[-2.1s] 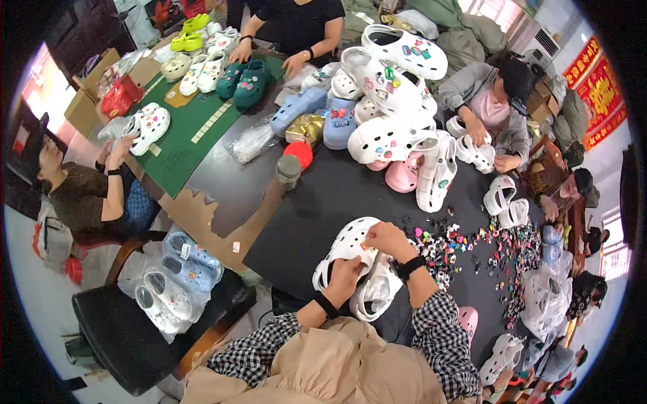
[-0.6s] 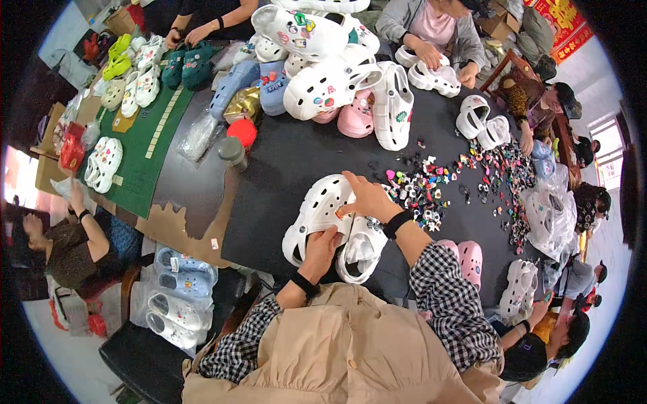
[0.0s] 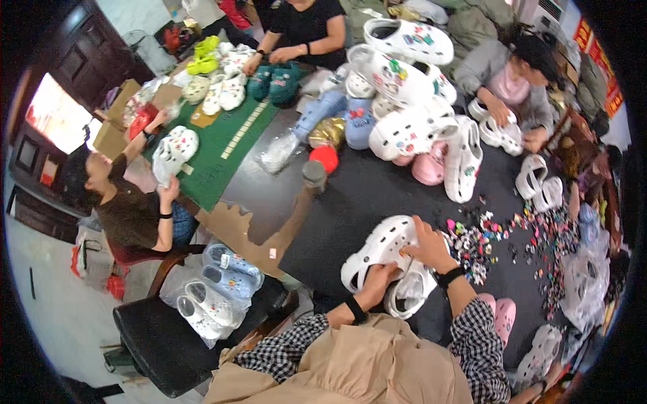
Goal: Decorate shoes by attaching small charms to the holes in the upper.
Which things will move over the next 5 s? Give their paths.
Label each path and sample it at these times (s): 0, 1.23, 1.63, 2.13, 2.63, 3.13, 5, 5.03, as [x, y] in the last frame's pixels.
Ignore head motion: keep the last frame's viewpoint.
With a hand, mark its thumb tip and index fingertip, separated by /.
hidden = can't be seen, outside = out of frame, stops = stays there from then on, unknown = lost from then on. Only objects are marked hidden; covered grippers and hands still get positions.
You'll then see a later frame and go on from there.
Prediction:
white clog with gray flower charm: [412, 287] [412, 287] [412, 287] [412, 287] [412, 287] [412, 287] [417, 271] [416, 272]
pink clog with round blue charm: [486, 303] [486, 303] [486, 303] [486, 303] [486, 303] [486, 303] [470, 331] [469, 331]
left hand: [396, 265]/[401, 267] [387, 275]/[383, 274] [214, 350]/[275, 389] outside unknown
right hand: [403, 251]/[417, 216] [445, 287]/[444, 285] [436, 291]/[432, 293] [434, 287]/[431, 287] [431, 290]/[428, 289] [429, 293]/[429, 287] [476, 346]/[488, 341] [476, 347]/[488, 341]

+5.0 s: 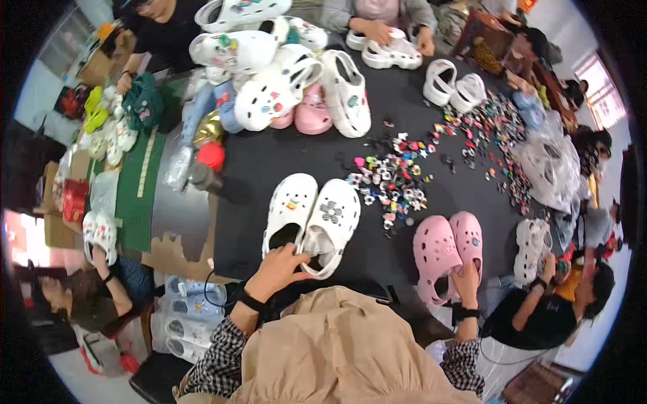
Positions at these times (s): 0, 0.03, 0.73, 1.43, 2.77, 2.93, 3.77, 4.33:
white clog with rainbow charm: [289, 212] [288, 213] [280, 214] [143, 267] [130, 234] stops
white clog with gray flower charm: [330, 226] [329, 228] [325, 236] [158, 250] [140, 207] stops
pink clog with pale flower charm: [467, 245] [466, 245] [459, 257] [364, 215] [278, 227] stops
pink clog with round blue charm: [437, 258] [436, 257] [427, 267] [349, 245] [324, 236] [326, 236] stops
small bright pink charm: hidden hidden hidden hidden hidden hidden [388, 215] [358, 214]
left hand: [307, 277]/[305, 262] [308, 277]/[304, 263] [302, 255]/[296, 255] [152, 266]/[162, 273] [247, 257]/[252, 249] [280, 263]/[282, 250] [317, 221]/[333, 218] [327, 225]/[332, 219]
right hand: [452, 269]/[464, 259] [452, 269]/[463, 259] [445, 279]/[453, 272] [384, 251]/[384, 233] [314, 260]/[318, 248] [381, 240]/[379, 238] [387, 221]/[393, 212] [366, 214]/[363, 210]

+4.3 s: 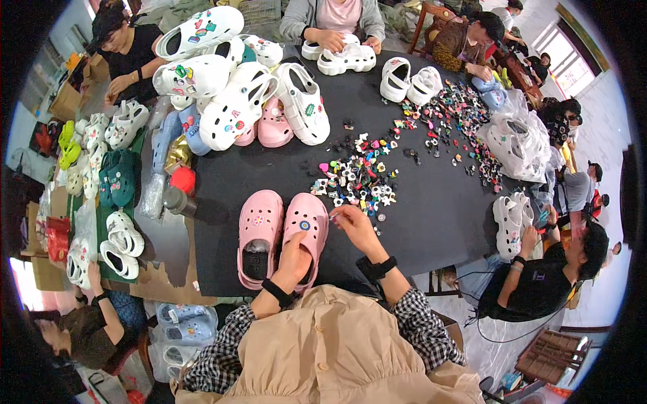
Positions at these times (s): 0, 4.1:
small bright pink charm: [332, 217] [315, 221]
left hand: [303, 231]/[308, 226] [316, 233]/[325, 238]
right hand: [340, 216]/[336, 213] [395, 234]/[396, 225]

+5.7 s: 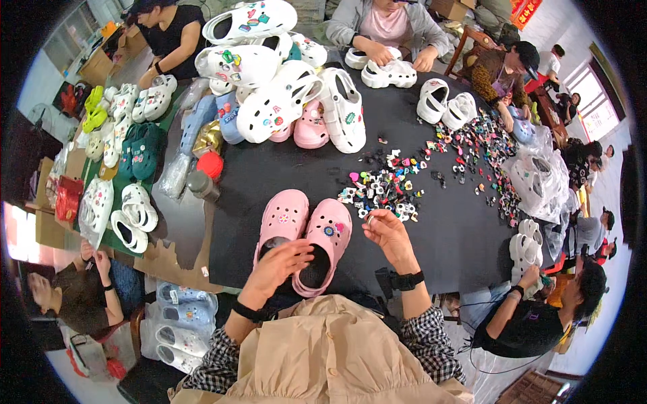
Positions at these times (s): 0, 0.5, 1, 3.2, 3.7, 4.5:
small round silver charm: [370, 218] [303, 207] [289, 207] hidden hidden [289, 211]
left hand: [294, 250]/[307, 246] [265, 247]/[277, 240] [268, 238]/[280, 235] [294, 248]/[292, 237] [298, 246]/[293, 236] [293, 259]/[288, 252]
right hand: [374, 221]/[371, 214] [311, 207]/[310, 203] [294, 208]/[298, 204] [289, 215]/[290, 189] [291, 211]/[297, 187] [326, 244]/[324, 223]

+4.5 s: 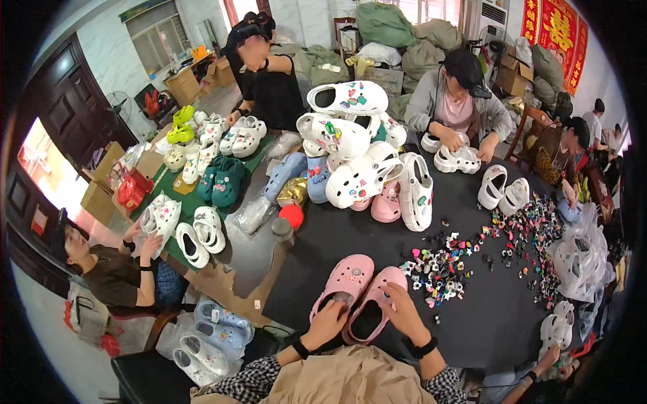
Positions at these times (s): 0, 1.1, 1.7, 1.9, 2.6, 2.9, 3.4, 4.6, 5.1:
pink clog with pale flower charm: [343, 288] [342, 288] [342, 288] [343, 287] [341, 288] [340, 287] [339, 284] [258, 286] [213, 277]
pink clog with round blue charm: [376, 305] [376, 305] [376, 304] [377, 304] [378, 305] [377, 303] [373, 301] [296, 299] [243, 283]
small bright pink charm: hidden [396, 290] [396, 290] [396, 290] [396, 290] [396, 290] [392, 286] [303, 281] [246, 262]
small round silver charm: [356, 271] [356, 271] [356, 271] [356, 271] [356, 271] [356, 271] [354, 266] [261, 271] [214, 260]
left hand: [347, 313]/[344, 306] [355, 327]/[345, 307] [352, 318]/[345, 305] [351, 318]/[346, 303] [361, 319]/[352, 303] [359, 314]/[352, 300] [349, 310]/[347, 298] [274, 317]/[266, 311] [228, 296]/[221, 292]
right hand: [381, 305]/[383, 287] [373, 328]/[402, 308] [372, 327]/[403, 307] [373, 327]/[402, 305] [377, 326]/[404, 305] [376, 325]/[402, 304] [383, 327]/[401, 306] [392, 328]/[395, 318] [393, 326]/[397, 318]

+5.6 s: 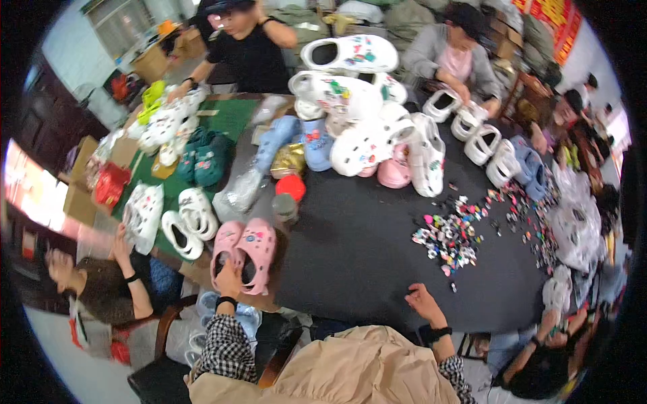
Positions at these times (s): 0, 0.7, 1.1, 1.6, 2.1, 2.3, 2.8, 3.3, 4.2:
bagged pair of blue clogs: [241, 316] [241, 316] [241, 316] [241, 316] [241, 316] [241, 316] [241, 316] [273, 308] [354, 281]
bagged pair of white clogs: [196, 343] [196, 343] [196, 343] [196, 343] [196, 343] [196, 343] [179, 349] [174, 345] [291, 339]
left hand: [238, 267]/[231, 264] [227, 263]/[215, 253] [235, 274]/[223, 259] [245, 303]/[231, 291] [253, 350]/[245, 347] [232, 354]/[218, 353] [227, 353]/[210, 349] [234, 357]/[224, 354] [240, 350]/[224, 335]
right hand: [407, 298]/[411, 290] [415, 296]/[414, 288] [453, 292]/[459, 285] [446, 273]/[456, 265] [454, 255]/[461, 249] [452, 253]/[458, 246] [331, 311]/[327, 304] [241, 325]/[231, 320] [354, 334]/[357, 318]

